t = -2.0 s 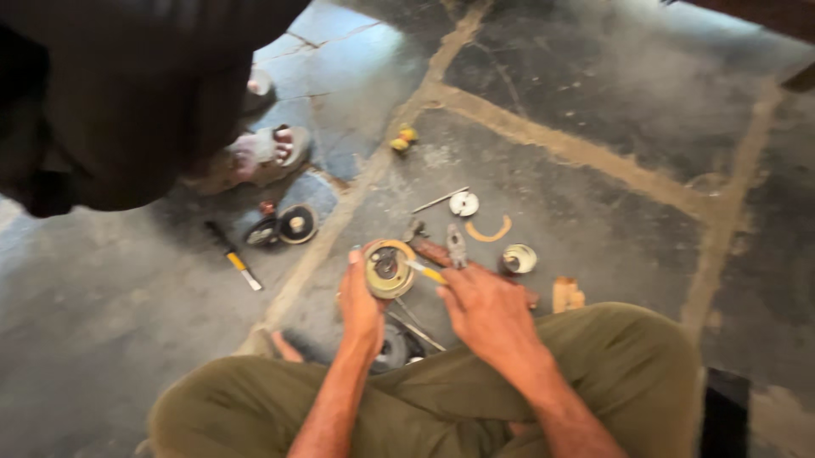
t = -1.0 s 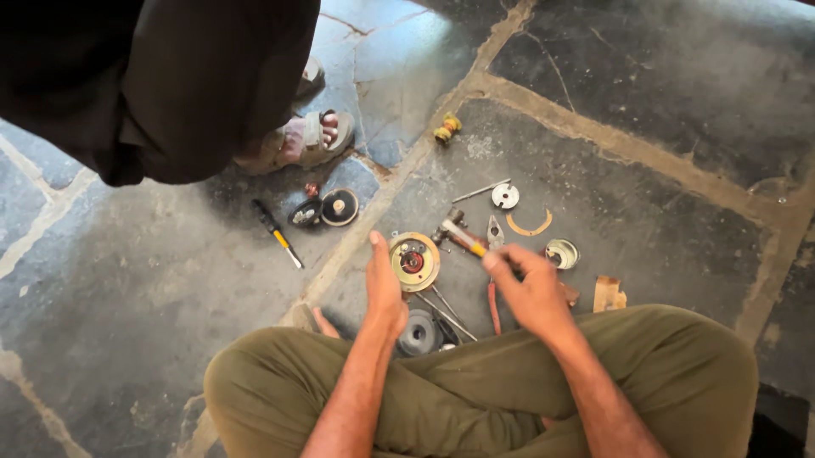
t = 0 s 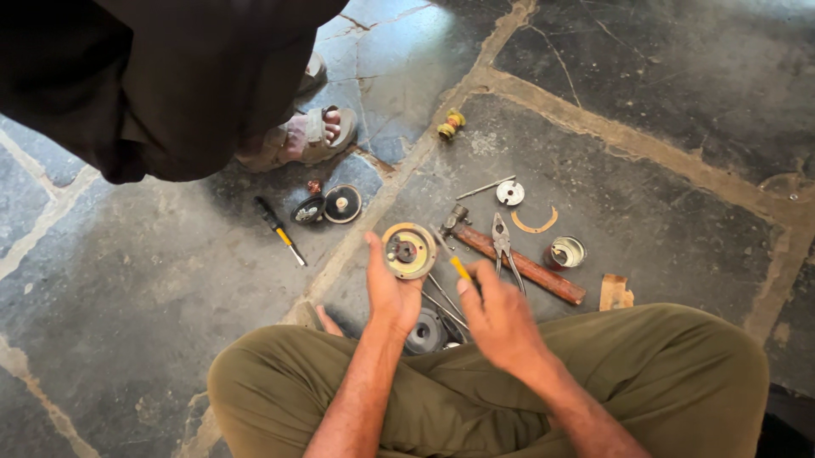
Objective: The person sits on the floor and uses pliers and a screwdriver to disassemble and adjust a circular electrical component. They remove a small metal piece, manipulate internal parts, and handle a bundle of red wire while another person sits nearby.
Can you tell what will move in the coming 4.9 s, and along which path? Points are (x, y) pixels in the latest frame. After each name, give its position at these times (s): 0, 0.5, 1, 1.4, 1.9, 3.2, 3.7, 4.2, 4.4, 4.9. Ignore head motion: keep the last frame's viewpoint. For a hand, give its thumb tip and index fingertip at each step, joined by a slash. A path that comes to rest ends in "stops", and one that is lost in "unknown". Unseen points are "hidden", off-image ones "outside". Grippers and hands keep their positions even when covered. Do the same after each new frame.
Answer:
round brass housing: (407, 251) (453, 263) (434, 251) (415, 240) (438, 244) (448, 258) (446, 259) (471, 280) (435, 256) (428, 246)
yellow screwdriver with green handle: (460, 268) (476, 268) (500, 258) (527, 239) (540, 231) (529, 235) (528, 233) (574, 221) (521, 239) (473, 286)
small dark metal piece: (402, 249) (433, 254) (468, 260) (501, 252) (508, 235) (506, 261) (507, 246) (541, 227) hidden hidden
left hand: (368, 237)/(406, 228) (428, 242)/(460, 231) (403, 223)/(434, 222) (381, 216)/(410, 217) (469, 260)/(451, 225) (466, 260)/(463, 244) (464, 258)/(461, 242) (485, 289)/(483, 273) (451, 250)/(447, 240) (398, 227)/(426, 220)
right hand: (463, 283)/(468, 275) (449, 283)/(465, 249) (468, 274)/(476, 255) (501, 263)/(505, 250) (512, 249)/(514, 238) (513, 259)/(507, 244) (507, 253)/(509, 239) (542, 231)/(543, 217) (506, 248)/(511, 230) (472, 268)/(481, 246)

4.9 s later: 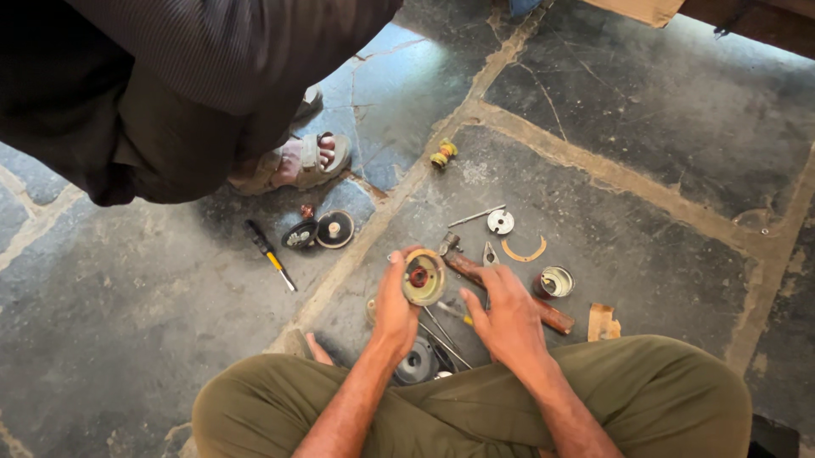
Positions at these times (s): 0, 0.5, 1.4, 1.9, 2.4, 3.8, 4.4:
round brass housing: (423, 276) (450, 286) (444, 278) (422, 272) (448, 282) (450, 288) (451, 301)
yellow screwdriver with green handle: (467, 318) (460, 346) stops
bundle of red copper wire: (418, 276) (448, 284) (445, 282) (459, 272) hidden hidden hidden
left hand: (394, 256)/(422, 250) (425, 270)/(450, 260) (419, 259)/(444, 258) (396, 252)/(418, 248) (433, 267)/(441, 256) (434, 272)/(445, 260) (428, 263)/(439, 262)
right hand: (466, 299)/(475, 278) (446, 304)/(456, 280) (461, 292)/(463, 285) (519, 263)/(532, 243) (443, 301)/(453, 276) (439, 292)/(449, 274) (432, 288)/(446, 273)

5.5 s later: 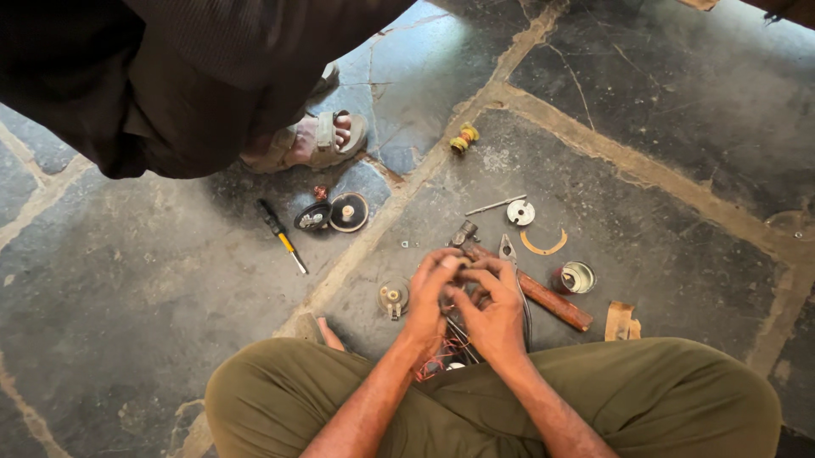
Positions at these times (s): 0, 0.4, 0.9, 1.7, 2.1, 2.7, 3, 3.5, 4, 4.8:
round brass housing: (456, 277) (442, 275) (423, 266) (437, 269) (430, 272) (440, 286) (457, 300) (462, 284) (457, 297) (439, 279)
bundle of red copper wire: (436, 360) (476, 308) (696, 286) (485, 347) (661, 297) (449, 372) hidden hidden hidden (437, 388)
left hand: (449, 264)/(456, 256) (434, 254)/(442, 246) (409, 244)/(418, 239) (431, 248)/(432, 237) (419, 250)/(427, 246) (436, 269)/(439, 260) (444, 280)/(455, 282) (458, 271)/(457, 274) (451, 268)/(452, 274) (408, 236)/(444, 257)
right hand: (452, 290)/(460, 273) (490, 274)/(490, 271) outside/(803, 268) (486, 281)/(480, 288) (723, 262)/(709, 268) (452, 304)/(463, 305) (469, 291)/(468, 295) (480, 277)/(477, 293) (520, 279)/(504, 298) (452, 315)/(456, 309)

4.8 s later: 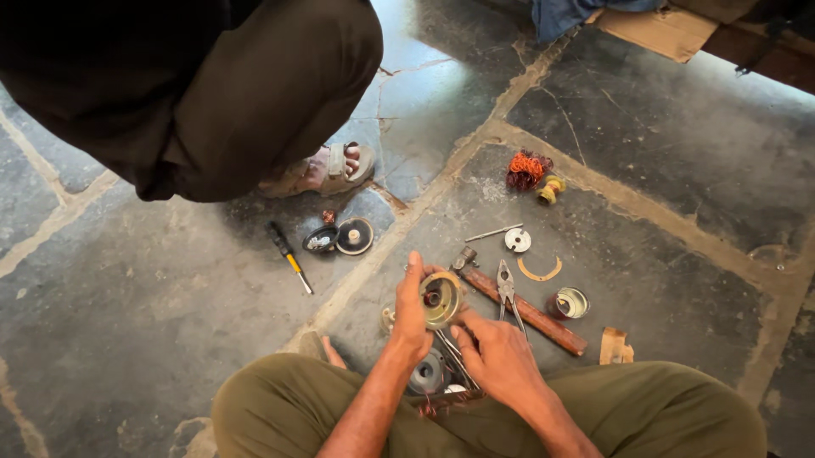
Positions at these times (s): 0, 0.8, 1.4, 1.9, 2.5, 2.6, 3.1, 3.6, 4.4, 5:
round brass housing: (439, 299) (375, 264) (405, 293) (469, 334) (453, 302) stops
bundle of red copper wire: (439, 402) (599, 362) (575, 306) (571, 318) (527, 324) (516, 318) (396, 310) (434, 329) (480, 312) (464, 322)
left hand: (410, 257)/(444, 276) (316, 245)/(366, 245) (379, 255)/(404, 269) (486, 309)/(470, 300) (521, 352)/(501, 325) (518, 348)/(490, 328) (373, 267)/(367, 259) (414, 272)/(421, 275) (482, 335)/(472, 301) (467, 305)/(469, 295)
right hand: (453, 331)/(456, 326) (607, 286)/(604, 284) (607, 290)/(624, 301) (600, 273)/(609, 296) (568, 281)/(559, 297) (570, 279)/(558, 285) (464, 334)/(466, 288) (438, 351)/(437, 332) (514, 316)/(496, 285) (483, 317)/(479, 271)

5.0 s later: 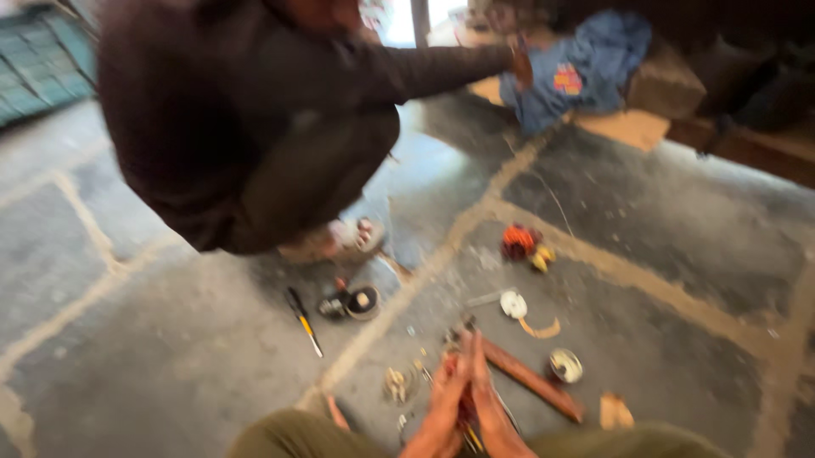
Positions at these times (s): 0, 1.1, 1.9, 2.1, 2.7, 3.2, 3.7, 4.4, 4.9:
bundle of red copper wire: (463, 388) (489, 221) hidden hidden hidden hidden hidden hidden hidden
black disc with mounting bracket: (425, 443) (425, 443) (425, 443) (425, 443) (425, 443) (425, 443) (418, 437) (448, 408) (560, 329)
red-handled pliers: (505, 355) (505, 355) (477, 394) (481, 387) (475, 373) (479, 389) stops
left hand: (466, 370)/(469, 362) (362, 330)/(396, 319) (411, 358)/(410, 336) (426, 384)/(424, 351) (394, 403)/(409, 354) (398, 397)/(406, 362) (403, 377)/(405, 368) (387, 384)/(382, 374) (399, 372)/(383, 356)
right hand: (480, 380)/(477, 338) (543, 346)/(539, 336) (470, 423)/(476, 409) (481, 414)/(486, 405) (458, 419)/(467, 395) (443, 457)/(450, 429) (442, 443)/(448, 424) (476, 391)/(480, 378) (590, 344)/(587, 346)

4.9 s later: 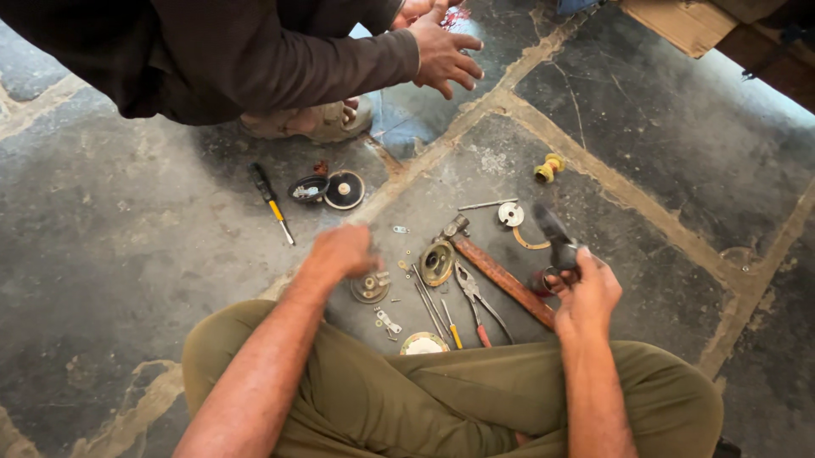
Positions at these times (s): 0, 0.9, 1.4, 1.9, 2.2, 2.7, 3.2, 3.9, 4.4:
yellow screwdriver with green handle: (455, 336) (455, 336) (455, 336) (455, 336) (455, 336) (455, 336) (446, 335) (443, 270) (437, 272)
black disc with mounting bracket: (555, 234) (594, 246) (579, 255) stops
round black housing with metal contacts: (308, 190) (362, 186) (426, 231) (458, 259) (457, 242) (420, 238) (385, 230) (389, 236) (412, 252)
left hand: (378, 262)/(360, 244) (351, 197)/(347, 163) (404, 237)/(416, 197) (444, 248)/(455, 219) (438, 214)/(460, 220) (385, 194)/(437, 226) (329, 196)/(398, 195) (354, 199)/(405, 207) (391, 217)/(433, 222)
right hand: (586, 252)/(580, 254) (600, 270)/(601, 275) (603, 274)/(612, 280) (478, 255)/(466, 242) (472, 253)/(455, 235) (448, 279)/(459, 251) (452, 346)/(456, 333) (445, 299)/(451, 266) (440, 314)/(435, 273)

